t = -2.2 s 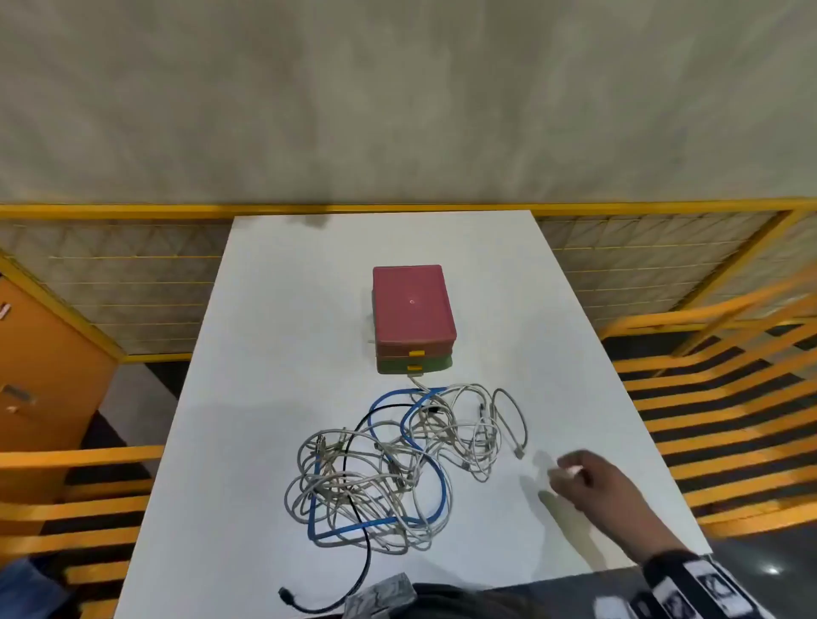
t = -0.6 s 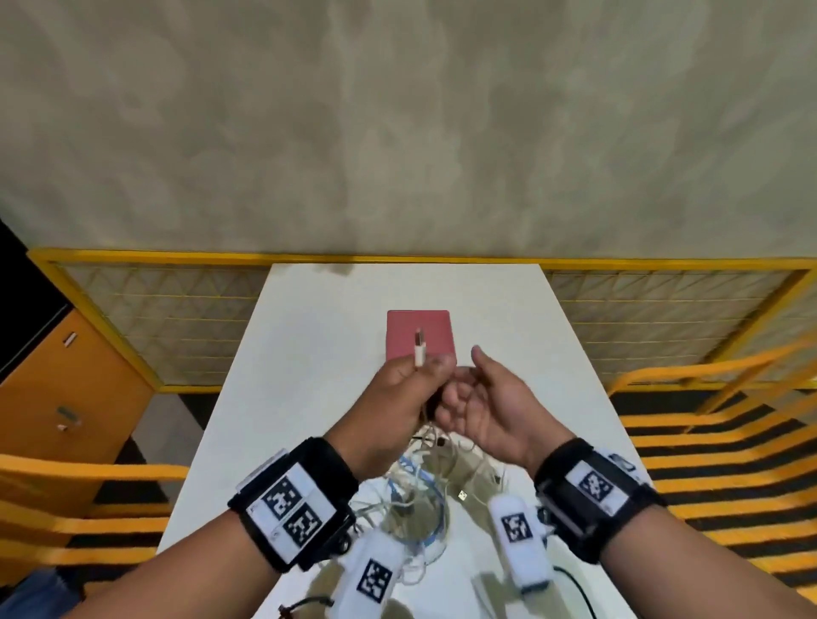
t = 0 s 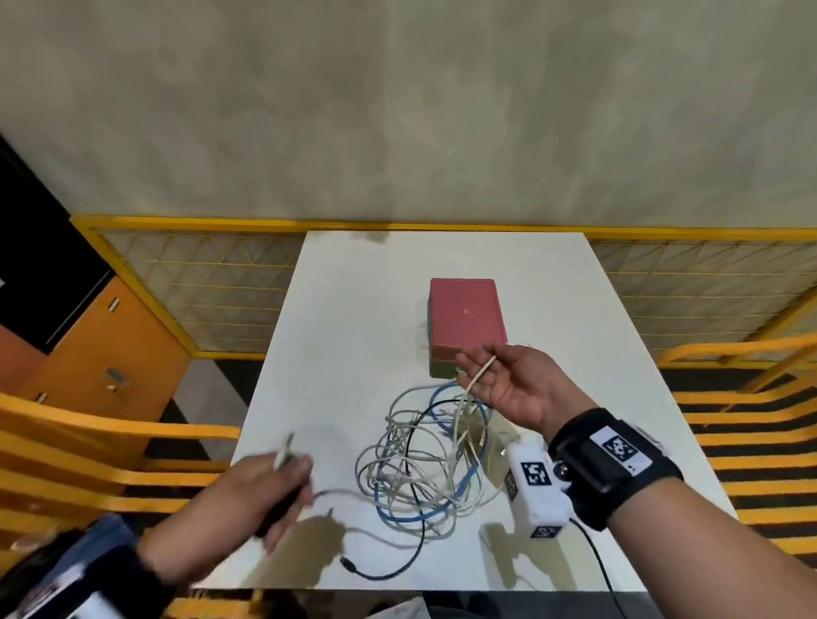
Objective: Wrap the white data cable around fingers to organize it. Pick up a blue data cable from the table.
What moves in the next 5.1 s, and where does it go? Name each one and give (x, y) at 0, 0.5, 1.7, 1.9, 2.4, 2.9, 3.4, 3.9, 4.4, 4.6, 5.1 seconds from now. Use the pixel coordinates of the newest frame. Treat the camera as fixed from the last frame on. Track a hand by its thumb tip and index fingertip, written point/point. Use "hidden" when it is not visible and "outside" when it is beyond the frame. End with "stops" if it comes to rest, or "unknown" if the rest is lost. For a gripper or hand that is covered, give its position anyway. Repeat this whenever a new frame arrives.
white data cable: (383, 491) (483, 387) (462, 413) (465, 432) (365, 566) (385, 429) (370, 476) (364, 444) (452, 272) (477, 243) (425, 305)
white data cable: hidden hidden hidden hidden hidden hidden (495, 410) (492, 408) (490, 297) (489, 297) (445, 341)
left hand: (315, 461)/(305, 516) (485, 401)/(485, 415) (471, 425)/(459, 423) (472, 449)/(456, 454) (396, 467)/(403, 491) (355, 328)/(408, 347) (379, 388)/(418, 420) (394, 366)/(426, 389) (497, 269)/(508, 263) (531, 248)/(547, 262) (461, 293)/(469, 340)
right hand: (490, 350)/(477, 351) (493, 342)/(482, 349) (466, 380)/(459, 377) (461, 380)/(453, 378) (489, 470)/(487, 462) (540, 585)/(527, 574) (482, 433)/(487, 434) (499, 410)/(504, 419) (524, 211)/(517, 222) (509, 203)/(503, 207) (475, 306)/(461, 325)

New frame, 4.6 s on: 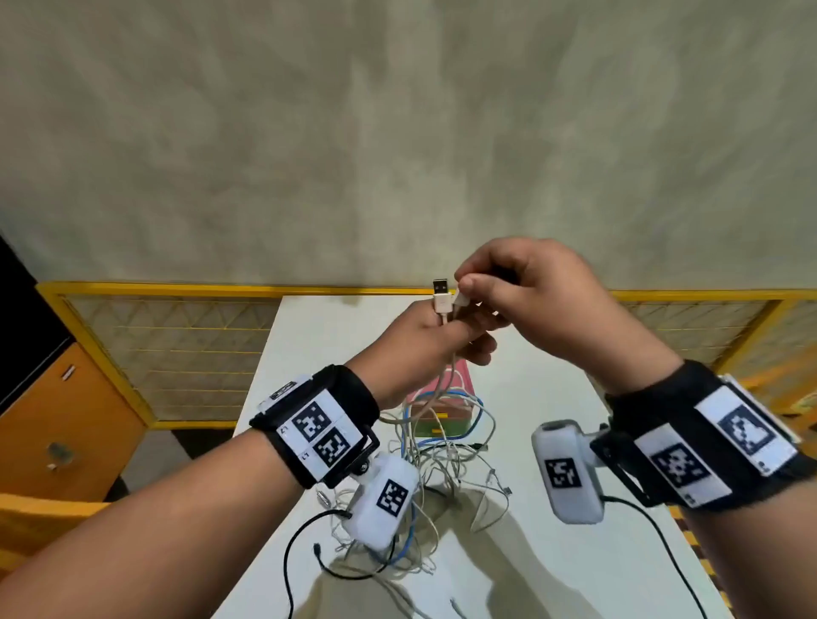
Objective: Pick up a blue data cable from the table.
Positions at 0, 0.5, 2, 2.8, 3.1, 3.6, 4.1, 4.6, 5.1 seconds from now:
white data cable: (442, 313) (400, 366) (327, 607) (333, 585) (308, 616) (294, 406) (295, 409) (287, 407) (353, 324)
white data cable: (453, 357) (418, 398) (414, 491) (396, 498) (424, 537) (341, 511) (333, 505) (319, 496) (355, 433)
blue data cable: (419, 453) (419, 453) (419, 453) (419, 453) (419, 453) (419, 453) (419, 453) (419, 453) (432, 437)
left hand: (485, 316)/(498, 328) (430, 354)/(439, 395) outside (364, 582)/(360, 564) (343, 598)/(335, 591) (329, 404)/(330, 409) (332, 396)/(355, 399) (330, 397)/(346, 401) (384, 322)/(407, 329)
right hand: (464, 282)/(460, 285) (443, 365)/(432, 383) (443, 415)/(424, 416) (418, 439)/(398, 438) (429, 408)/(416, 409) outside (473, 509)/(467, 518) (449, 494)/(457, 496) (462, 300)/(464, 288)

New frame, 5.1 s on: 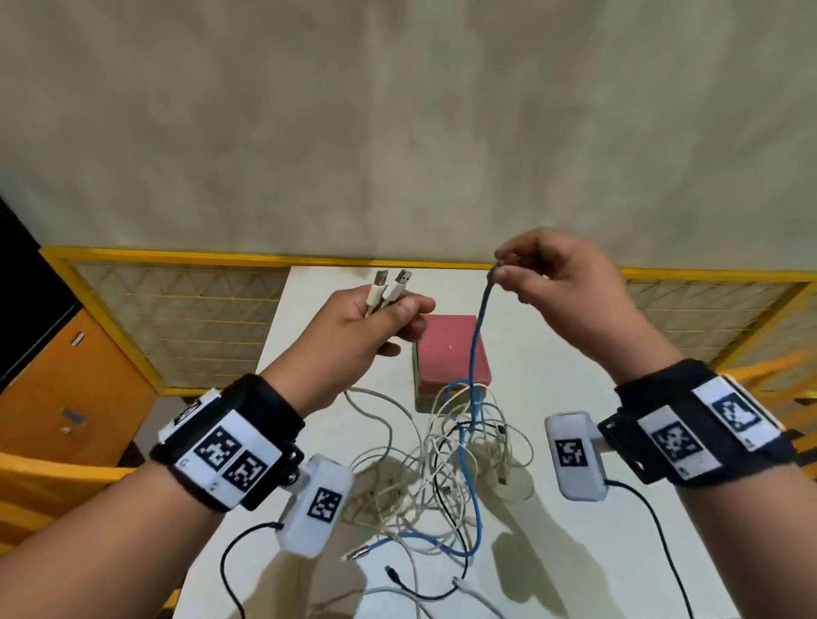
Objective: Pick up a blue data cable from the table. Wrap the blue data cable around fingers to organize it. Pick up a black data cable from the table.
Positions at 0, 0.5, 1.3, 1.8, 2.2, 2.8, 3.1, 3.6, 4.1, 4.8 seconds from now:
white data cable: (375, 300) (433, 292) (226, 386) hidden hidden hidden hidden hidden hidden hidden
white data cable: (377, 415) (424, 403) (321, 445) hidden hidden hidden hidden hidden hidden hidden
blue data cable: (468, 428) (461, 436) (368, 436) (441, 420) (449, 457) (427, 512) (437, 514) (413, 537) (426, 524) (462, 481)
left hand: (408, 298)/(433, 306) (467, 287)/(481, 308) (290, 404)/(275, 455) (447, 357)/(438, 373) (453, 443)/(449, 438) (423, 409)/(412, 415) (447, 429)/(445, 417) (380, 460)/(359, 464) (357, 359)/(360, 355) (406, 326)/(422, 375)
right hand: (493, 276)/(496, 263) (486, 257)/(484, 268) (441, 359)/(441, 366) (440, 358)/(432, 361) (461, 370)/(449, 372) (439, 390)/(428, 391) (432, 395)/(414, 400) (444, 392)/(431, 403) outside (533, 447)/(531, 440)

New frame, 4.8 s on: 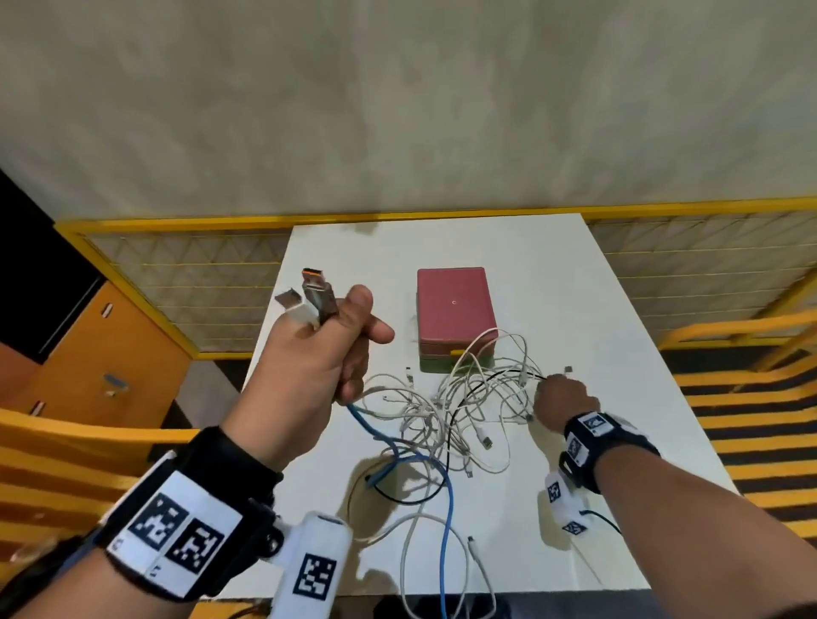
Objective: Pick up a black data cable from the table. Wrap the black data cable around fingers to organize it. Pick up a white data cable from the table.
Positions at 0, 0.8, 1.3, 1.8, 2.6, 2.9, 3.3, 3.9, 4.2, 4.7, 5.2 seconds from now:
blue data cable: (415, 462) (428, 466) (431, 472) (390, 498) (447, 528) (448, 544) (411, 498) (438, 462) (418, 466) (375, 510) (363, 532)
black data cable: (453, 415) (480, 329) (460, 384) (412, 408) (410, 501) (414, 594) (439, 516) (451, 446) (428, 442) (384, 549) (368, 538)
white data cable: hidden hidden hidden hidden hidden (522, 421) (547, 403) (431, 365) (418, 372) (429, 418) (413, 426)
left hand: (356, 282)/(381, 338) (439, 245)/(462, 250) (428, 278)/(456, 297) (390, 375)/(405, 396) (438, 459)/(435, 444) (442, 533)/(434, 528) (414, 361)/(418, 404) (431, 300)/(463, 315) (389, 300)/(407, 310) (343, 470)/(342, 494) (413, 393)/(405, 387)
right hand: (545, 406)/(544, 398) (532, 235)/(542, 192) (471, 258)/(464, 267) (446, 338)/(435, 352) (437, 416)/(412, 422) (542, 413)/(549, 426) (555, 410)/(552, 426) (426, 371)/(444, 376) (434, 390)/(452, 423) (487, 335)/(487, 344) (446, 365)/(417, 373)

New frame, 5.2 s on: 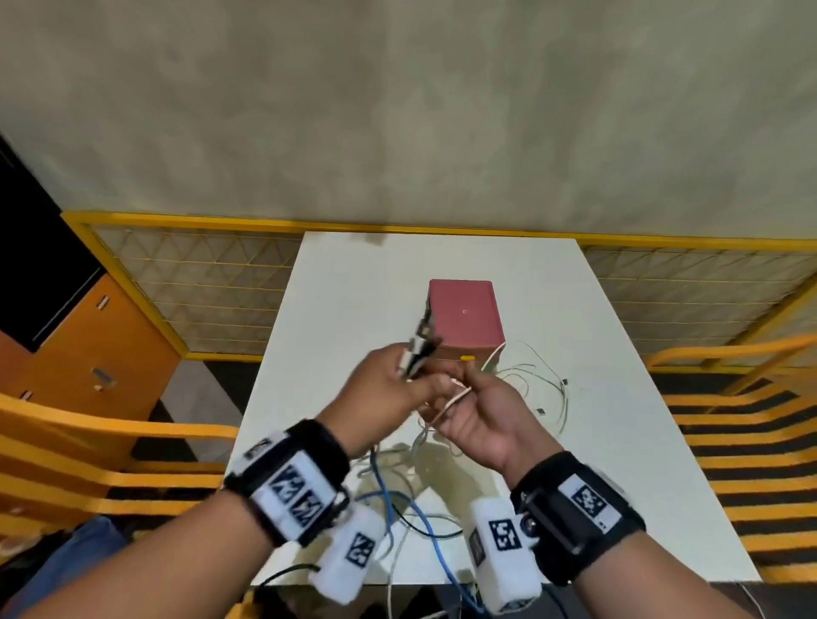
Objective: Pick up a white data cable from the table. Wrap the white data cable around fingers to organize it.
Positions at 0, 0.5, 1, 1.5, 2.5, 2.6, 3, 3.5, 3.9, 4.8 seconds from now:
blue data cable: (402, 504) (423, 509) (423, 496) (406, 490) (445, 447) (441, 448) (445, 457) (491, 450) (467, 463) (398, 489)
black data cable: (402, 513) (390, 544) (423, 521) (399, 541) (451, 469) (447, 471) (456, 474) (484, 462) (450, 468) (367, 530)
white data cable: (440, 415) (462, 448) (443, 462) (471, 473) (441, 454) (437, 456) hidden hidden hidden hidden
white data cable: hidden (542, 394) (542, 394) (542, 394) (542, 394) (545, 391) (620, 372) (660, 353) (536, 369) (489, 401)
left hand: (448, 382)/(441, 377) (388, 526)/(381, 506) (456, 423)/(452, 411) (400, 441)/(380, 438) (447, 343)/(449, 367) (435, 347)/(439, 371) (465, 322)/(487, 338) (522, 301)/(536, 306) (473, 312)/(496, 315) (375, 371)/(371, 390)
right hand: (467, 363)/(442, 368) (497, 381)/(489, 382) (456, 390)/(438, 388) (454, 410)/(443, 420) (570, 392)/(555, 371) (567, 396)/(557, 385) (603, 355)/(597, 337) (530, 314)/(534, 302) (481, 374)/(469, 399) (491, 351)/(482, 352)

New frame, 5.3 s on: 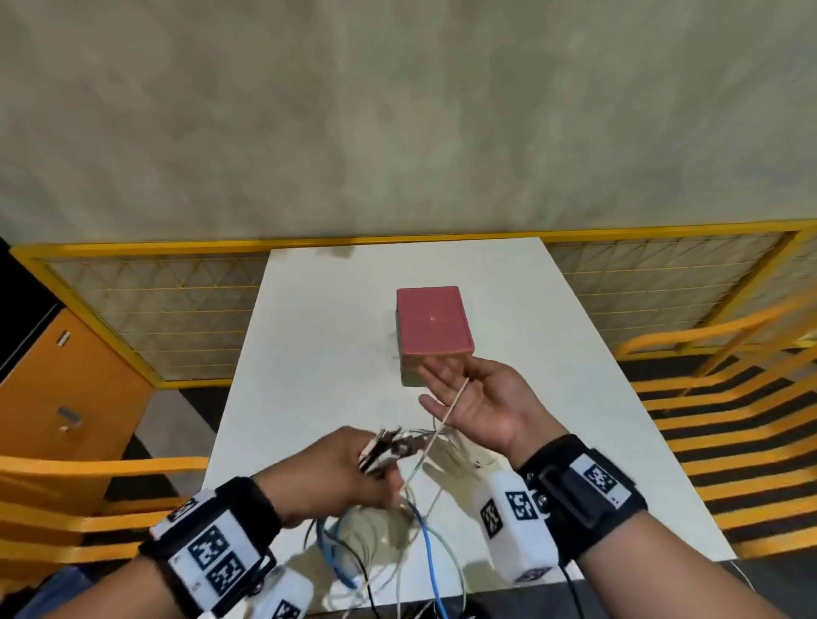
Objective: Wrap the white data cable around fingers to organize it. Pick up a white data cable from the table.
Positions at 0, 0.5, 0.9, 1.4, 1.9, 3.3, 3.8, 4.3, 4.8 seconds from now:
blue data cable: (402, 530) (392, 512) (398, 509) (376, 504) (390, 489) (423, 465) (402, 482) (346, 516) (383, 510)
black data cable: (357, 562) (363, 539) (379, 540) (348, 547) (389, 507) (417, 471) (401, 482) (275, 561) (361, 515)
white data cable: (437, 434) (424, 432) (432, 431) (493, 527) (427, 482) hidden hidden hidden hidden
white data cable: hidden (520, 405) (520, 405) (520, 405) (520, 405) (435, 393) (421, 406) (423, 434) (437, 401)
left hand: (396, 495)/(399, 486) (394, 413)/(396, 392) (423, 457)/(416, 449) (384, 439)/(378, 439) (399, 346)/(419, 356) (433, 329)/(455, 354) (386, 334)/(411, 357) (317, 476)/(306, 507) (431, 430)/(424, 422)
right hand: (459, 364)/(452, 366) (452, 370)/(438, 361) (423, 382)/(415, 382) (469, 482)/(464, 493) (505, 534)/(507, 530) (439, 404)/(424, 403) (437, 377)/(426, 398) (482, 356)/(471, 355) (426, 376)/(406, 375)

